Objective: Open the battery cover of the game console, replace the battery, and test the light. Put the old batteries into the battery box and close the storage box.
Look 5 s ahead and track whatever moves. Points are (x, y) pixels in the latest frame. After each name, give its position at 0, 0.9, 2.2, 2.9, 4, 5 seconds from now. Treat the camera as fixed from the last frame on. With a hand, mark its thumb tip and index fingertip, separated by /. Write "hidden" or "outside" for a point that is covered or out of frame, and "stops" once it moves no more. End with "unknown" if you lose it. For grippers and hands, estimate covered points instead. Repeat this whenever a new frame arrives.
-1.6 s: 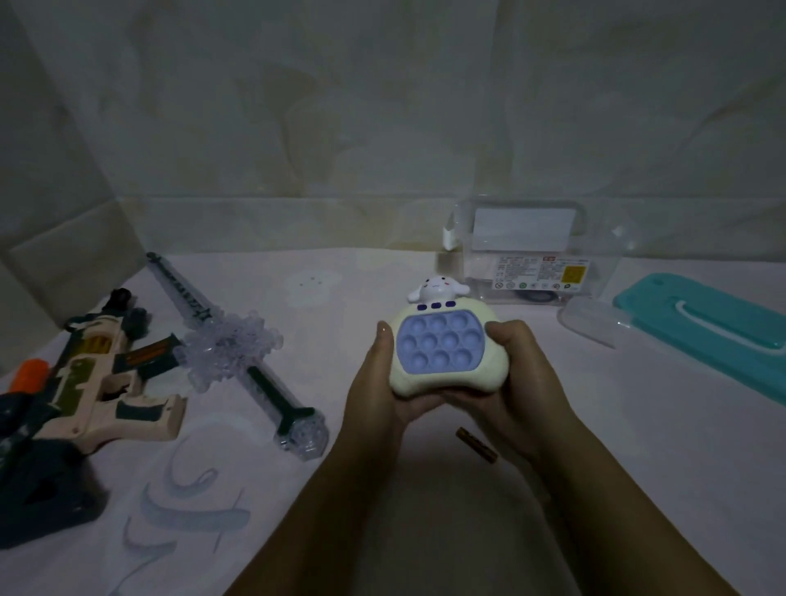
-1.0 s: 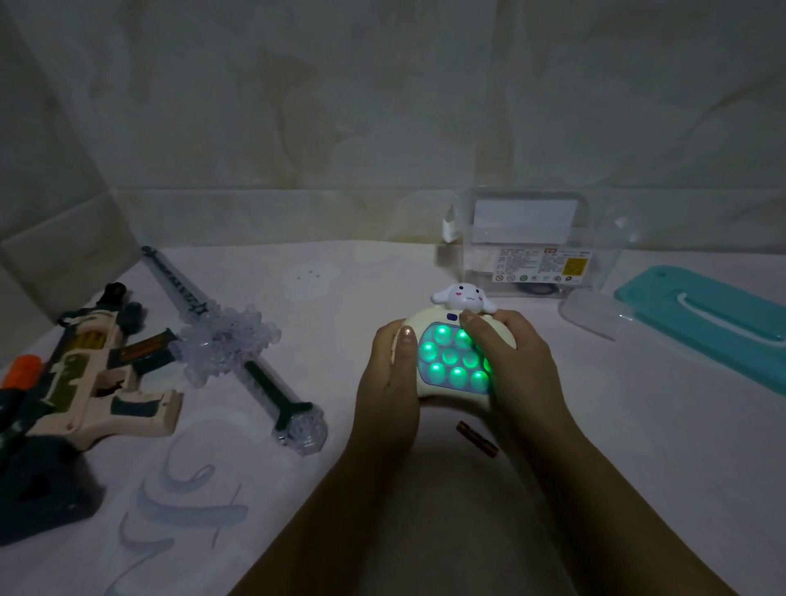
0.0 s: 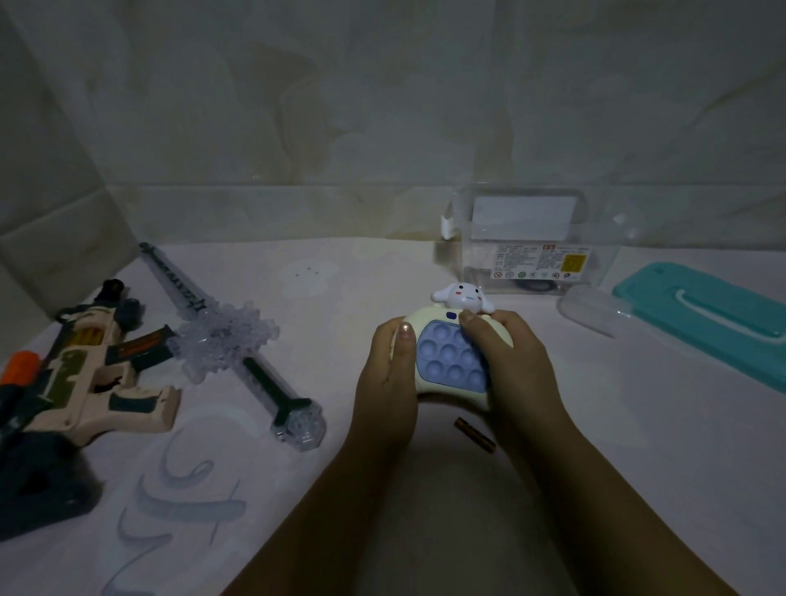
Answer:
cream pop-it game console: (453, 351) (453, 352) (294, 282) stops
translucent battery container: (594, 311) (594, 311) (594, 311) (569, 309) (513, 318) (415, 328)
left hand: (401, 334)/(415, 325) (403, 331)/(420, 328) (241, 300)/(247, 288) (472, 326)/(475, 304) (456, 343)/(454, 289) (400, 311)/(427, 314)
right hand: (470, 316)/(469, 316) (470, 316)/(468, 318) (314, 284)/(316, 295) (587, 308)/(580, 287) (515, 310)/(529, 285) (522, 372)/(527, 370)

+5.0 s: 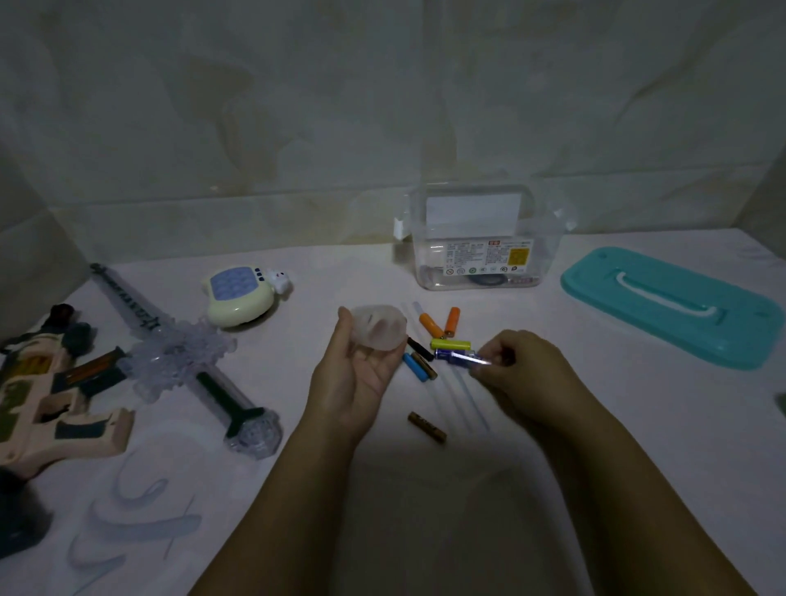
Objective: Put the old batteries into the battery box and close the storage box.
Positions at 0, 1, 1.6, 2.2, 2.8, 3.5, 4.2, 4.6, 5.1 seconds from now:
translucent battery container: (377, 328) (388, 331) (380, 331) (382, 331) (377, 330) (362, 327) (367, 328) (352, 326) (344, 325)
pair of purple batteries: (464, 359) (401, 341) (386, 339) (389, 341) (383, 340) hidden hidden hidden (355, 333)
yellow battery: (451, 344) hidden (447, 347) (384, 325) (379, 321) hidden hidden (348, 335) (342, 336)
pair of orange batteries: (442, 324) (442, 324) (442, 324) (437, 324) (433, 324) (384, 332) (374, 323) (351, 317) (349, 319)
left hand: (350, 314)/(379, 315) (361, 316)/(389, 320) (352, 317)/(376, 317) (354, 314)/(386, 319) (346, 312)/(375, 309) (338, 317)/(376, 314) (345, 317)/(391, 320) (332, 320)/(340, 316) (314, 316)/(337, 313)
right hand: (471, 363)/(476, 360) (408, 342)/(404, 322) (445, 339)/(452, 331) (407, 334)/(402, 321) (431, 325)/(435, 315) (377, 335)/(376, 308) (378, 324)/(376, 326) (417, 399)/(428, 397) (390, 342)/(401, 327)

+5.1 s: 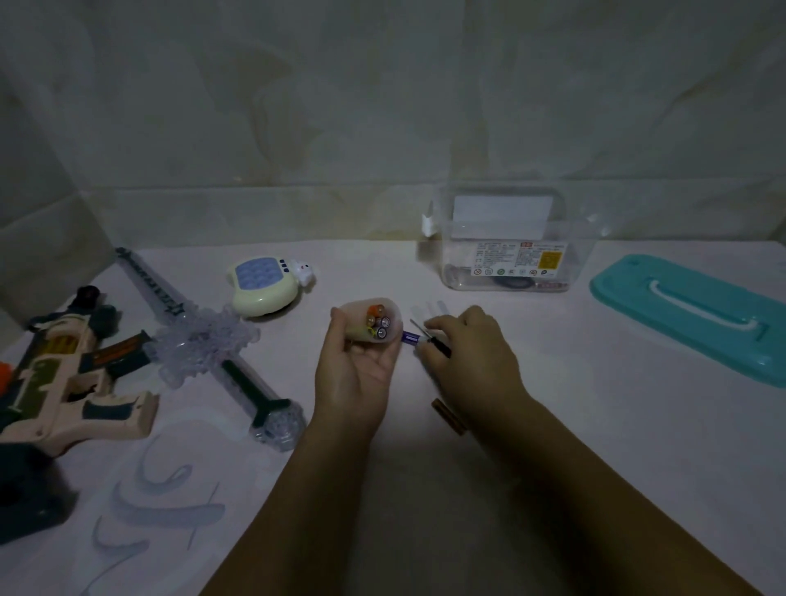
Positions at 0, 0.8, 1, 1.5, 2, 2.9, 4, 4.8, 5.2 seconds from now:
translucent battery container: (370, 321) (374, 324) (367, 322) (382, 324) (393, 325) (385, 327) (384, 327) (391, 327) (394, 327)
pair of purple batteries: (381, 329) (384, 332) (385, 332) (388, 334) (391, 334) (397, 334) hidden hidden hidden
yellow battery: (367, 332) hidden hidden hidden hidden (380, 339) (376, 340) (385, 340) (389, 339)
pair of orange batteries: (375, 315) (382, 315) (385, 315) (390, 315) (406, 319) (388, 317) hidden hidden hidden
purple battery: (411, 338) (390, 322) (379, 323) hidden hidden (376, 327) hidden hidden hidden
blue and brown battery pair: hidden hidden hidden hidden hidden (435, 339) (397, 325) (404, 330) (412, 321)
left hand: (341, 310)/(363, 308) (348, 310)/(391, 310) (347, 308)/(389, 306) (364, 308)/(406, 312) (374, 310)/(420, 315) (361, 310)/(392, 312) (365, 316)/(403, 315) (367, 316)/(402, 317) (373, 312)/(412, 316)
right hand: (417, 340)/(428, 325) (387, 329)/(382, 315) (388, 326)/(379, 309) (397, 319)/(405, 318) (392, 323)/(410, 308) (435, 342)/(446, 346) (424, 319)/(414, 303) (413, 328)/(414, 318) (409, 321)/(417, 320)

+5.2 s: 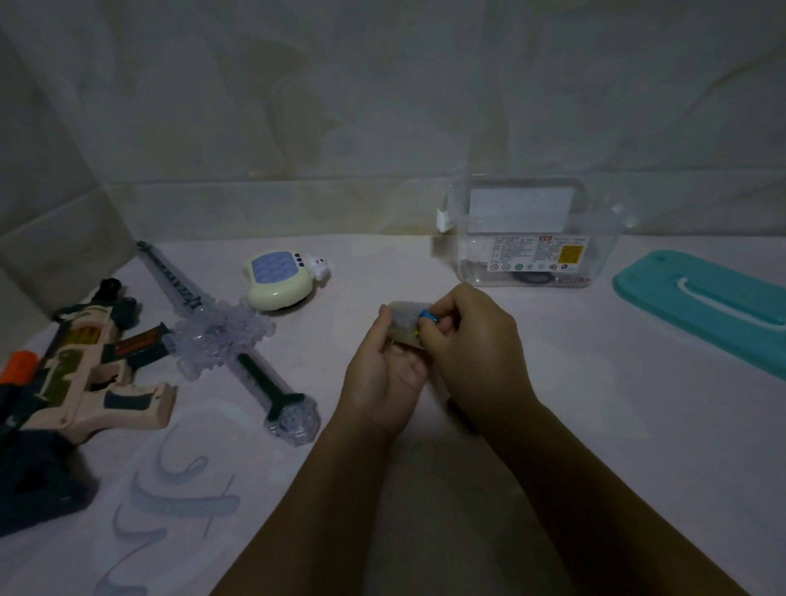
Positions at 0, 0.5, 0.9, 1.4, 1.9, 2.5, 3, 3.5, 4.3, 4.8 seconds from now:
translucent battery container: (409, 323) (408, 321) (384, 315) (414, 324) (412, 318) (617, 336) outside (573, 321) (477, 333) (476, 335)
green container cap: hidden hidden hidden hidden hidden outside outside (700, 339) (523, 327) (517, 331)
pair of purple batteries: hidden (421, 330) (395, 323) hidden hidden hidden hidden hidden hidden hidden
yellow battery: (404, 335) (407, 333) (378, 328) hidden hidden hidden hidden hidden (474, 337) (473, 341)
pair of orange batteries: hidden (417, 316) (391, 308) (406, 310) (424, 312) hidden hidden hidden hidden hidden
blue and brown battery pair: (427, 317) (410, 310) (381, 304) (397, 304) (414, 304) (625, 319) hidden hidden hidden hidden
brown battery: (461, 415) (461, 415) (447, 400) (425, 320) (414, 316) (640, 334) outside (600, 327) hidden hidden
left hand: (388, 307)/(427, 312) (383, 309)/(413, 310) (359, 302)/(402, 300) (392, 306)/(439, 312) (386, 300)/(428, 306) (590, 308)/(627, 327) outside (560, 290)/(583, 305) (460, 311)/(487, 319) (459, 313)/(481, 322)
right hand: (425, 317)/(433, 316) (442, 305)/(437, 308) (439, 405)/(450, 399) (425, 323)/(433, 323) (514, 309)/(498, 291) (713, 372)/(700, 340) outside (636, 355)/(674, 283) (514, 348)/(513, 298) (514, 354)/(507, 298)

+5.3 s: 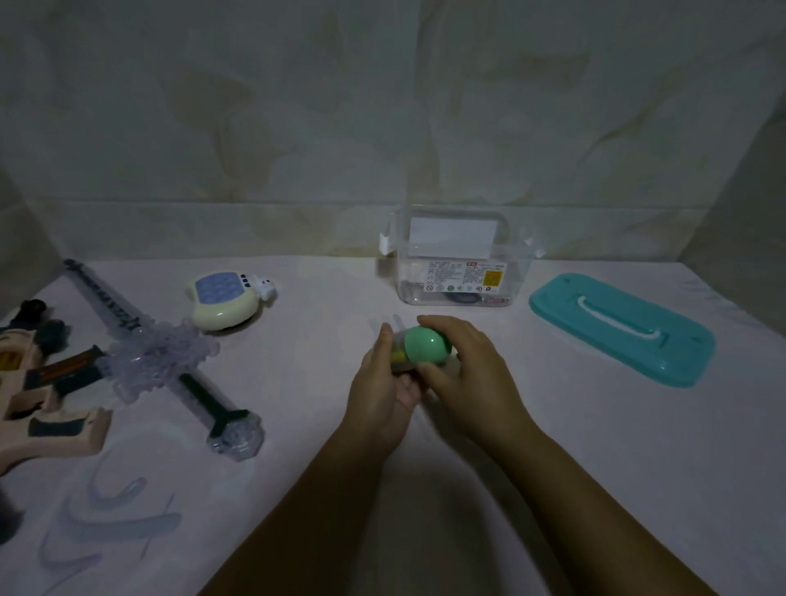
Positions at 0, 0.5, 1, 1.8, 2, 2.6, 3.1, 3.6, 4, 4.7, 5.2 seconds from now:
translucent battery container: (400, 351) (421, 347) (428, 366) (425, 366) (427, 367) (443, 331) (457, 248) (429, 275) (429, 275) hidden hidden
green container cap: (426, 347) (450, 322) (448, 327) (444, 331) (446, 334) (489, 306) (476, 224) hidden hidden hidden hidden
small black screwdriver: (402, 354) (402, 354) (402, 354) (402, 354) (402, 354) (402, 354) (402, 354) (392, 363) (395, 373) hidden hidden
yellow battery: (399, 356) hidden hidden hidden hidden (441, 318) hidden hidden hidden hidden hidden
left hand: (391, 328)/(411, 336) (423, 330)/(427, 333) (416, 328)/(433, 360) (410, 327)/(433, 368) (411, 327)/(434, 370) (414, 313)/(422, 321) (425, 255)/(424, 247) (423, 250)/(420, 249) (397, 245)/(388, 229) (412, 240)/(423, 220) (579, 327)/(564, 302)
right hand: (416, 363)/(417, 316) (427, 333)/(447, 294) (453, 321)/(445, 298) (440, 326)/(439, 304) (460, 328)/(448, 306) (475, 306)/(490, 290) (470, 229)/(489, 227) (391, 336)/(392, 328) (400, 369)/(394, 355) (479, 231)/(470, 221) (628, 336)/(661, 330)

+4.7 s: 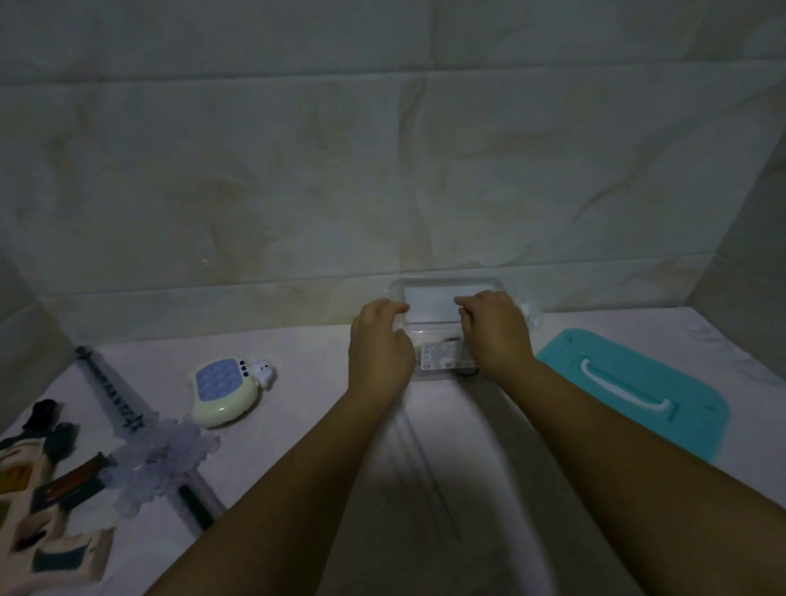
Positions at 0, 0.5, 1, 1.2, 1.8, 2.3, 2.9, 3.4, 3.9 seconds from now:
teal storage box lid: (634, 391) (634, 391) (638, 388) (660, 355) (451, 299) stops
left hand: (402, 329)/(412, 306) (580, 405)/(564, 373) (601, 375)/(568, 350) (617, 347)/(600, 317) (384, 311)/(376, 298) (383, 317)/(392, 326) (386, 317)/(389, 303) (380, 310)/(396, 309) (396, 301)/(384, 294)
right hand: (471, 309)/(461, 297) (633, 409)/(668, 399) (646, 412)/(689, 415) (679, 392)/(709, 393) (491, 300)/(498, 289) (503, 295)/(503, 284) (503, 302)/(521, 296) (504, 300)/(523, 290) (495, 293)/(505, 286)

